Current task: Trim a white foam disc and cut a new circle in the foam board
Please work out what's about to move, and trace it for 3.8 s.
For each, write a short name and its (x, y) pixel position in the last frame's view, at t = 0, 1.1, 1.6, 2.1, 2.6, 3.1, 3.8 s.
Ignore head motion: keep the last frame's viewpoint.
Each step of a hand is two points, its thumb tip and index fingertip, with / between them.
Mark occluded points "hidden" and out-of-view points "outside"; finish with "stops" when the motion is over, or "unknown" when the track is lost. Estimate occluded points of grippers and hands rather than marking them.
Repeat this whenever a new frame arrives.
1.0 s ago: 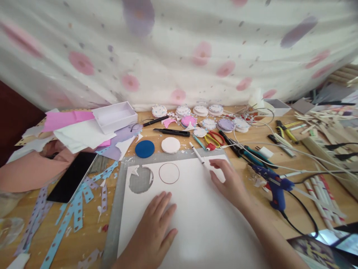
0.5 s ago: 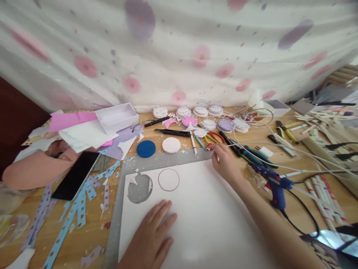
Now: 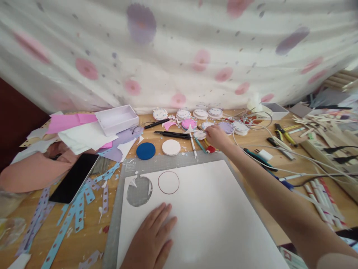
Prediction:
black craft knife: (173, 134) (170, 134) (176, 119) (233, 170) (217, 157) (201, 170) (193, 166)
right hand: (201, 133)/(202, 129) (170, 136)/(170, 130) (178, 133)/(182, 126) (234, 158)/(213, 153) (250, 159)/(206, 160) (185, 173)/(185, 165) (188, 175)/(180, 168)

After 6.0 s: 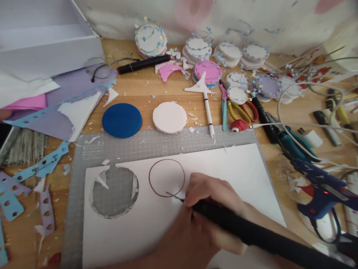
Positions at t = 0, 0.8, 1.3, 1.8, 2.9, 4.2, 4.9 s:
black craft knife: (255, 234) (213, 244) (216, 241) (234, 228) (234, 264) (245, 250) (207, 255)
right hand: (202, 222)/(195, 215) (185, 234)/(175, 230) (180, 239)/(175, 228) (203, 228)/(183, 226) (172, 219)/(166, 209) (182, 216)/(178, 213) (162, 209)/(155, 200)

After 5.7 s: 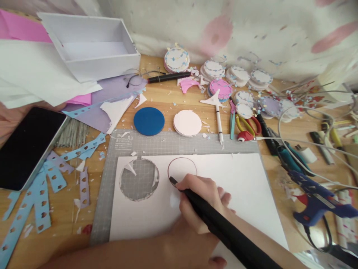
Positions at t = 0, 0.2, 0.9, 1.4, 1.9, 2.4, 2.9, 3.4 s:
black craft knife: (249, 218) (257, 215) (225, 225) (206, 228) (244, 220) (272, 222) (269, 218) (260, 221)
left hand: (234, 257)/(235, 211) (232, 263)/(232, 211) (231, 260)/(234, 211) (234, 259)/(233, 208) (232, 263)/(231, 211) (237, 266)/(235, 212) (238, 260)/(233, 211) (236, 258)/(233, 211)

